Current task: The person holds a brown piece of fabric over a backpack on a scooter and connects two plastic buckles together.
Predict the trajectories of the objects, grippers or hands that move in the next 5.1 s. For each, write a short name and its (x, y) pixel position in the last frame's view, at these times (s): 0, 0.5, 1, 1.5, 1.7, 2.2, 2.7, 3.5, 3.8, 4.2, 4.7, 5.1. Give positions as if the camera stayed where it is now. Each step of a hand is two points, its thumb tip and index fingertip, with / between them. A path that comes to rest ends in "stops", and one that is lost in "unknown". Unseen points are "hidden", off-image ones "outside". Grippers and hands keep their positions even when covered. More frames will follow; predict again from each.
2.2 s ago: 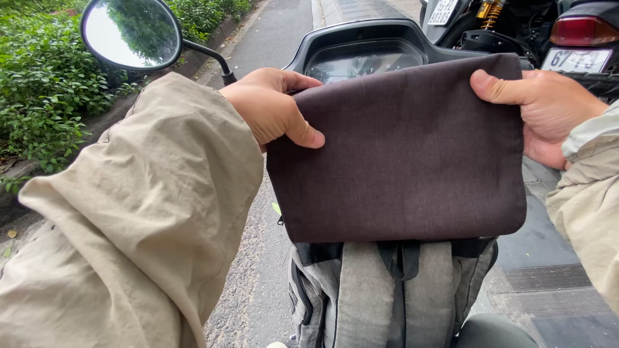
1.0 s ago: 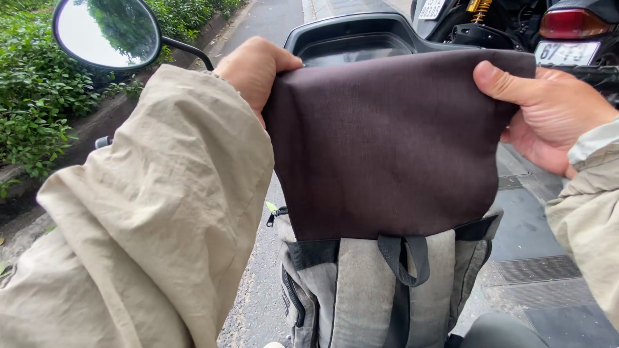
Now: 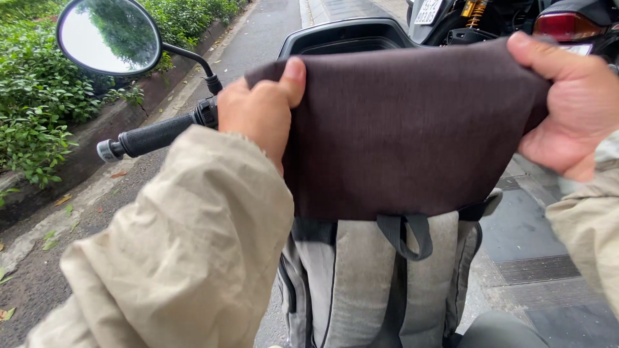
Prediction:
grey backpack's brown fabric flap: (397, 143) (408, 144) (403, 156) (381, 167) (384, 166) (396, 176) (393, 178) (390, 182) (405, 173) (390, 181) (376, 193) (372, 195)
left hand: (300, 62)/(299, 75) (299, 67)/(290, 61) (284, 106)/(299, 94) (272, 91)/(285, 107) (314, 139)/(304, 121) (319, 125)/(316, 144) (321, 128)/(306, 116) (308, 117)/(307, 118) (328, 101)/(327, 98) (307, 132)/(302, 150) (272, 196)/(286, 188) (309, 182)/(291, 181)
right hand: (520, 38)/(492, 44) (525, 39)/(509, 33) (498, 77)/(477, 73) (478, 115)/(470, 113) (482, 111)/(472, 111) (480, 115)/(461, 129) (463, 136)/(434, 143) (475, 124)/(453, 137) (508, 90)/(479, 106) (465, 122)/(453, 111) (443, 175)/(432, 163) (446, 160)/(436, 175)

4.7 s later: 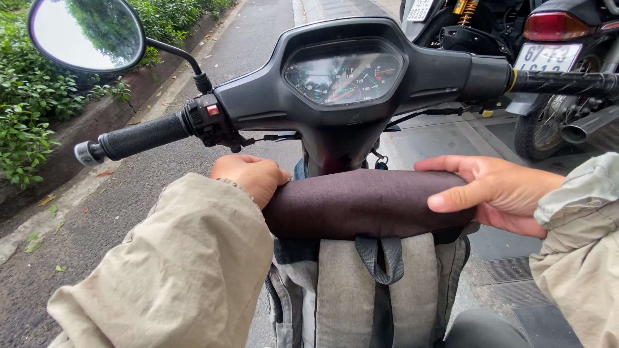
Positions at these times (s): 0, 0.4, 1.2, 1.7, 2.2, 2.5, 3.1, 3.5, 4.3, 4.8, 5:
grey backpack's brown fabric flap: (366, 206) (362, 207) (367, 179) (378, 160) (377, 157) (378, 153) (384, 168) (385, 163) (372, 171) (372, 177) (369, 179)
left hand: (257, 213)/(272, 203) (296, 196)/(278, 193) (290, 134)/(295, 134) (285, 138)/(274, 112) (284, 144)/(290, 141) (290, 109)/(298, 69) (299, 127)/(293, 128) (296, 109)/(279, 68) (309, 136)/(310, 87) (320, 143)/(327, 114) (325, 132)/(323, 120)
right hand: (433, 187)/(422, 173) (436, 170)/(427, 184) (471, 139)/(484, 113) (486, 113)/(443, 118) (498, 90)/(460, 82) (494, 121)/(455, 96) (483, 126)/(464, 95) (510, 71)/(463, 83) (492, 107)/(481, 93) (477, 114)/(466, 104) (479, 112)/(472, 108)

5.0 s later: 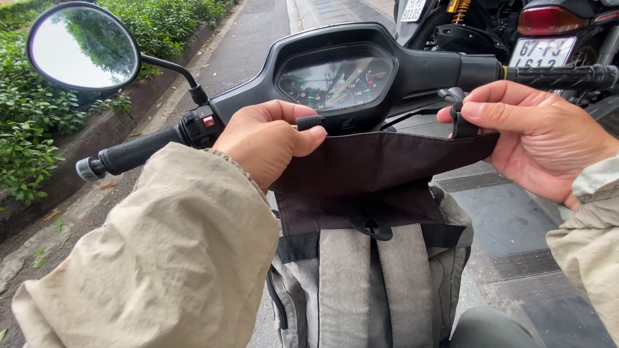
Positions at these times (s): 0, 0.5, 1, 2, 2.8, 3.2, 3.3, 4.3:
grey backpack's brown fabric flap: (369, 178) (369, 173) (369, 172) (368, 176) (372, 174) (372, 170) (376, 172) (373, 157)
left hand: (322, 133)/(320, 121) (303, 120)/(299, 111) (309, 122)/(299, 110) (308, 125)/(301, 114) (307, 121)/(296, 118) (314, 115)/(315, 106) (315, 111)/(318, 102) (314, 151)/(311, 94)
right hand: (476, 105)/(468, 101) (488, 87)/(470, 75) (489, 77)/(467, 66) (460, 110)/(446, 107) (465, 116)/(454, 99) (468, 88)/(454, 100) (467, 92)/(451, 97) (463, 130)/(450, 96)

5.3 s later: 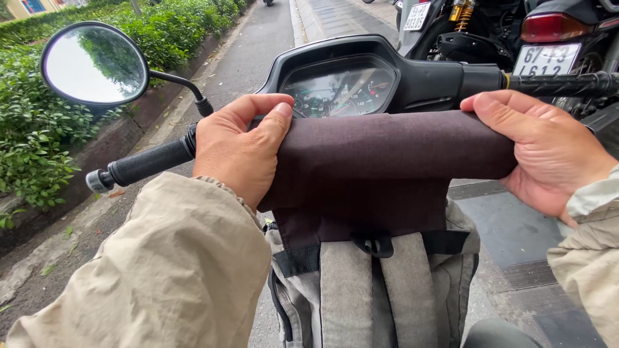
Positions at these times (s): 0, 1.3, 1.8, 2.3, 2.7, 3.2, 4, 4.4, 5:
grey backpack's brown fabric flap: (377, 172) (401, 166) (381, 177) (377, 181) (382, 185) (366, 193) (373, 184) (373, 170) (375, 153)
left hand: (289, 108)/(294, 101) (292, 76)/(284, 68) (258, 135)/(259, 119) (303, 161)/(284, 159) (290, 139)/(297, 150) (268, 153)/(259, 152) (277, 124)/(270, 118) (283, 120)/(266, 86) (279, 122)/(268, 99)
right hand: (485, 97)/(465, 105) (547, 53)/(524, 39) (486, 124)/(464, 104) (470, 111)/(440, 126) (474, 118)/(444, 128) (447, 176)/(445, 128) (467, 120)/(463, 95) (488, 90)/(474, 74) (496, 106)/(514, 84)

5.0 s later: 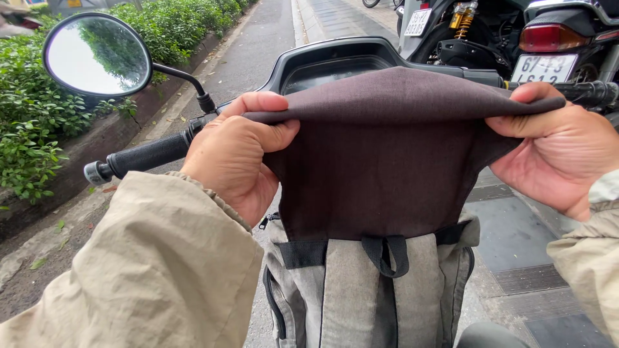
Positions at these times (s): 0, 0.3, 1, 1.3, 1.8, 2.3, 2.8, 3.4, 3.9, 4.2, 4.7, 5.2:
grey backpack's brown fabric flap: (382, 157) (385, 156) (383, 148) (388, 153) (387, 162) (383, 179) (382, 182) (383, 183) (385, 177) (385, 178) (385, 176) (384, 171)
left hand: (290, 122)/(280, 99) (290, 123)/(282, 97) (294, 120)/(244, 118) (285, 113)/(303, 99) (305, 126)/(305, 121) (308, 144)/(305, 115) (307, 122)/(303, 106) (292, 118)/(289, 102) (311, 124)/(309, 104) (308, 123)/(302, 113) (306, 121)/(289, 98) (305, 118)/(299, 102)
right hand: (502, 114)/(521, 94) (504, 114)/(495, 81) (483, 115)/(458, 91) (480, 123)/(459, 99) (485, 127)/(462, 101) (481, 108)/(451, 116) (479, 107)/(440, 145) (484, 119)/(447, 120) (469, 128)/(449, 120) (462, 134)/(441, 139) (470, 124)/(450, 127) (474, 115)/(459, 98)

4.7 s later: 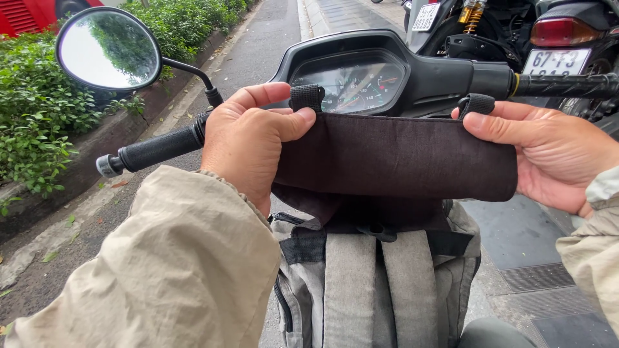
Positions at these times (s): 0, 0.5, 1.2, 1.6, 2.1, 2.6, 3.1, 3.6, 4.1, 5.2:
grey backpack's brown fabric flap: (389, 168) (388, 163) (388, 162) (386, 158) (387, 148) (385, 158) (385, 159) (399, 158) (377, 172) (396, 185)
left hand: (308, 112)/(291, 89) (308, 108)/(301, 92) (323, 149)/(315, 112) (319, 124)/(317, 111) (308, 87)/(307, 83) (305, 130)/(303, 95) (308, 116)/(307, 115) (285, 68)/(287, 57) (276, 113)/(285, 114) (288, 141)/(283, 138)
right hand: (477, 115)/(455, 119) (481, 105)/(465, 88) (477, 128)/(460, 101) (479, 134)/(468, 102) (513, 67)/(476, 75) (497, 116)/(480, 88) (508, 81)/(476, 91) (540, 46)/(521, 41) (489, 128)/(475, 113) (498, 108)/(474, 109)

